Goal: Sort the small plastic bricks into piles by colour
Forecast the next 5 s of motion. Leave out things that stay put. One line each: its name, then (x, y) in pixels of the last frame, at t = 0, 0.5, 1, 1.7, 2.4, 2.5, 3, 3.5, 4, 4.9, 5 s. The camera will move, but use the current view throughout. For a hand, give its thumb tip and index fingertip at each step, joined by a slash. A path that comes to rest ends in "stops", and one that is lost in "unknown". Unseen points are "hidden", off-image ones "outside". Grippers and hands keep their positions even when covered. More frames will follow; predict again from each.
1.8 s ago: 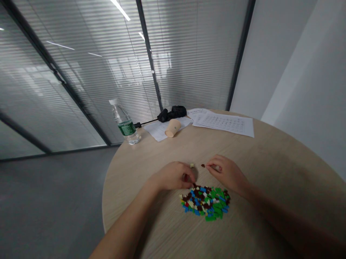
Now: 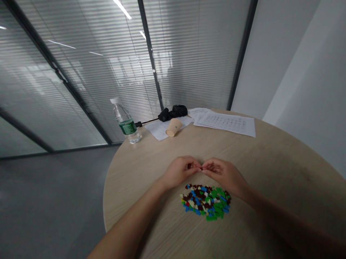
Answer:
small brown brick: hidden hidden hidden (195, 186) (195, 186) (196, 186) (200, 174) (203, 168) stops
left hand: (200, 170)/(201, 171) (202, 170)/(202, 169) (193, 165)/(194, 166) (193, 169)/(195, 171) (192, 185)/(196, 187) (192, 186)/(196, 188) (197, 176)/(199, 177) (201, 167)/(203, 167) (195, 163)/(197, 165) stops
right hand: (203, 171)/(202, 169) (205, 169)/(205, 168) (210, 167)/(206, 167) (209, 166)/(207, 166) (206, 170)/(200, 169) (207, 169)/(200, 168) (204, 169)/(200, 169) (204, 169)/(203, 168) (209, 168)/(207, 169) stops

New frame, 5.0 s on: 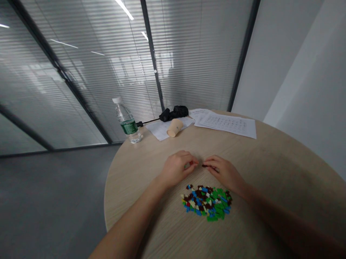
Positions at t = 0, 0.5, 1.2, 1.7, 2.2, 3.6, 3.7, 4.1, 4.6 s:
small brown brick: hidden hidden hidden (201, 186) (209, 167) hidden hidden hidden hidden
small brown brick: hidden hidden hidden hidden (193, 187) (193, 187) (193, 187) (194, 186) (199, 175)
left hand: (196, 165)/(198, 166) (196, 167)/(197, 168) (189, 187)/(194, 188) (192, 185)/(195, 187) (192, 182)/(194, 185) (189, 188)/(194, 189) (190, 187)/(194, 189) (190, 185)/(194, 188) (196, 174)/(198, 176)
right hand: (208, 167)/(201, 166) (206, 166)/(201, 166) (203, 186)/(195, 190) (204, 187)/(203, 187) (211, 169)/(209, 168) (202, 185)/(199, 188) (201, 189)/(198, 193) (201, 185)/(198, 187) (201, 177)/(202, 178)

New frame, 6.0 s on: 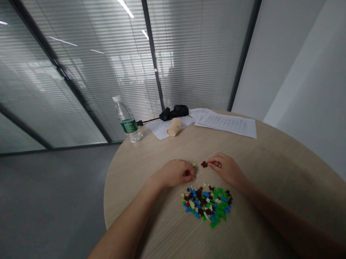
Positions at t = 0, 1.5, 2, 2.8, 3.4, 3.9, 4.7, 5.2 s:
small brown brick: hidden (201, 180) (203, 169) (205, 165) stops
left hand: (191, 178)/(192, 180) (194, 175)/(195, 177) (202, 170)/(203, 171) (190, 168)/(191, 168) (193, 168)/(192, 168) (193, 168)/(194, 165) (194, 169)/(195, 170) (192, 188)/(198, 189)
right hand: (209, 164)/(207, 165) (205, 182)/(202, 185) (205, 170)/(203, 169) (207, 166)/(206, 165) (208, 166)/(204, 166) (209, 169)/(205, 170) (211, 180)/(206, 184) (210, 182)/(206, 185)

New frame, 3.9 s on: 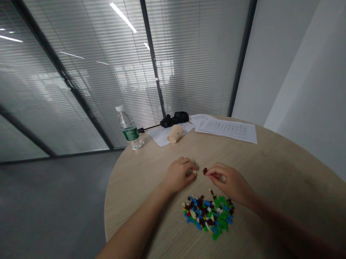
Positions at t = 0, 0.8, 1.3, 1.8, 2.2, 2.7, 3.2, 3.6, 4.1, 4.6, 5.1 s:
small cream brick: hidden hidden (199, 194) (205, 179) (204, 178) (198, 171) (194, 172) (194, 172) (195, 173) (195, 173) hidden
small brown brick: hidden hidden hidden (210, 193) (210, 193) (210, 193) (210, 193) (210, 193) (210, 190) (211, 185) (211, 174)
left hand: (195, 175)/(196, 172) (195, 177)/(197, 177) (194, 196)/(199, 198) (205, 183)/(204, 180) (207, 179)/(205, 180) (197, 172)/(197, 174) (191, 171)/(192, 173) (191, 174)/(192, 174) (190, 170)/(191, 170) (189, 174)/(189, 174) (192, 175)/(191, 176)
right hand: (211, 176)/(207, 178) (213, 188)/(208, 192) (212, 190)/(208, 193) (207, 179)/(206, 181) (206, 180)/(208, 178) (210, 173)/(211, 173) (213, 175)/(211, 176) (214, 176)/(211, 177) (211, 190)/(211, 192) (213, 184)/(214, 190) (213, 175)/(211, 176)

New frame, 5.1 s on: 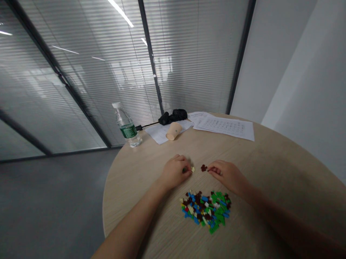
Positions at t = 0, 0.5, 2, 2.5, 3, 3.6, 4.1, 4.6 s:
small brown brick: (212, 193) (212, 193) (212, 193) (212, 193) (210, 193) (205, 174) (204, 177) (209, 168)
left hand: (190, 172)/(189, 172) (190, 171)/(190, 172) (190, 172)/(190, 172) (185, 169)/(185, 169) (185, 170)/(184, 171) (205, 178)/(202, 178) (202, 178)/(201, 180) (197, 174)/(197, 175)
right hand: (210, 172)/(208, 173) (210, 171)/(208, 174) (210, 169)/(209, 171) (213, 185)/(211, 188) (214, 192)/(210, 196) (207, 175)/(206, 176) (208, 178)/(205, 179) (213, 169)/(211, 171)

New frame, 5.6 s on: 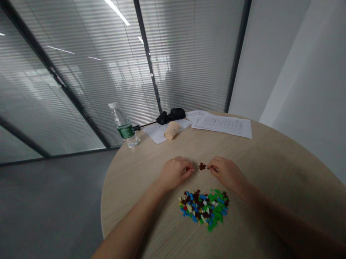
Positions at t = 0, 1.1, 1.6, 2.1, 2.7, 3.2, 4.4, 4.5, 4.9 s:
small brown brick: hidden hidden hidden (199, 191) (199, 191) (199, 191) (201, 191) (201, 190) (201, 183)
left hand: (192, 171)/(192, 173) (194, 171)/(192, 174) (193, 172)/(192, 174) (193, 172)/(191, 174) (193, 171)/(191, 173) (193, 171)/(191, 173) (196, 189)/(201, 192) (197, 189)/(202, 191) (198, 184)/(199, 184)
right hand: (212, 168)/(208, 171) (209, 169)/(208, 170) (211, 168)/(208, 169) (212, 169)/(210, 173) (211, 169)/(209, 173) (212, 169)/(208, 172) (205, 179)/(203, 182) (205, 178)/(203, 181) (205, 176)/(202, 175)

